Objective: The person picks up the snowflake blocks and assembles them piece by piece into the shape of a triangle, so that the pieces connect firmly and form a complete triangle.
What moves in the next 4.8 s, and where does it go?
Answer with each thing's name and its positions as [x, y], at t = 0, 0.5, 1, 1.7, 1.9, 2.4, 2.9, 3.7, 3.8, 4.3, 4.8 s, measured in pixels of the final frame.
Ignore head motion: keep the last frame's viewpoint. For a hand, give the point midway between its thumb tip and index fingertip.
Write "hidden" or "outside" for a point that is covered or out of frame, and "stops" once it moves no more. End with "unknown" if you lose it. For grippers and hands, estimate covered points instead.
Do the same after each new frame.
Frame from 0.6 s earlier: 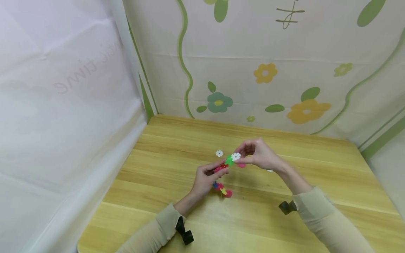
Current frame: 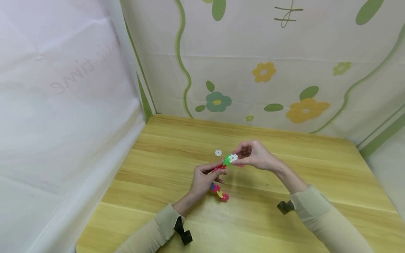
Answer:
multicolored snowflake block assembly: [219, 171] [215, 170] [217, 167] [223, 171] [222, 168] [219, 162] [214, 155] stops
white snowflake block: [233, 158] [232, 151] [234, 149] [234, 146] [235, 144] [228, 136] [219, 130] stops
left hand: [225, 166] [216, 156] [225, 158] [226, 169] [226, 166] [222, 160] [217, 155] stops
right hand: [234, 161] [231, 154] [234, 152] [233, 149] [234, 146] [241, 137] [265, 161] [269, 170] stops

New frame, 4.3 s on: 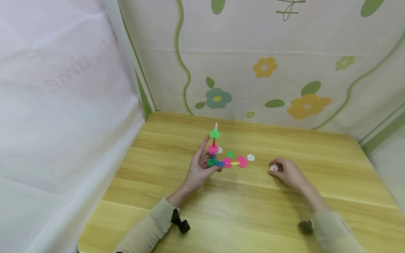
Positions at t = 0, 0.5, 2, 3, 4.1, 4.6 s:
multicolored snowflake block assembly: [214, 153] [215, 154] [219, 157] [221, 159] [217, 156] [214, 153]
white snowflake block: [216, 126] [217, 127] [225, 130] [228, 132] [220, 128] [215, 125]
white snowflake block: [274, 168] [271, 168] [259, 147] [253, 164] [249, 161] [247, 157]
left hand: [216, 152] [216, 152] [221, 157] [222, 158] [219, 156] [218, 153]
right hand: [270, 170] [270, 170] [259, 150] [251, 170] [245, 166] [243, 163]

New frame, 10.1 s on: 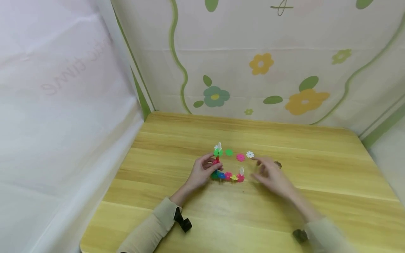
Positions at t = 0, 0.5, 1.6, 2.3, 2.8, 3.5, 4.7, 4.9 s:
brown snowflake block: [278, 164] [278, 163] [241, 174] [241, 172] [247, 167] [245, 167] stops
left hand: [221, 161] [222, 163] [223, 164] [238, 176] [243, 179] stops
right hand: [254, 167] [279, 165] [242, 180] [242, 177] [247, 172] [247, 168] [246, 171] [245, 171]

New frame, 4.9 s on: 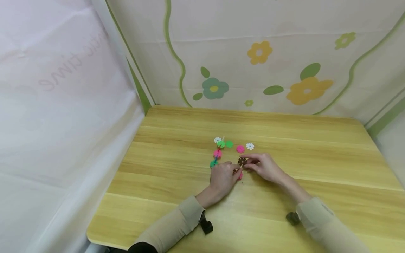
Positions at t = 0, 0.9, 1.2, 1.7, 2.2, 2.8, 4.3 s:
right hand: [244, 163] [244, 164] [244, 165] [242, 166] [250, 152] [251, 146] [253, 146]

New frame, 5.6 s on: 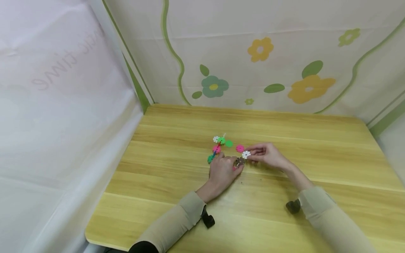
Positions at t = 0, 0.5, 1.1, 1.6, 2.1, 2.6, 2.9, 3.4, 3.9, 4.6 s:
pink snowflake block: [240, 148] [240, 148] [240, 148] [240, 148] [240, 148] [241, 150] [244, 148] [248, 150] [247, 149] [245, 153]
left hand: [241, 165] [242, 164] [241, 165] [240, 165] [240, 164] [240, 163] [241, 163] [243, 156] stops
right hand: [249, 155] [247, 157] [244, 157] [243, 158] [244, 147] [243, 149] [247, 149] [251, 149] [249, 150] [247, 153]

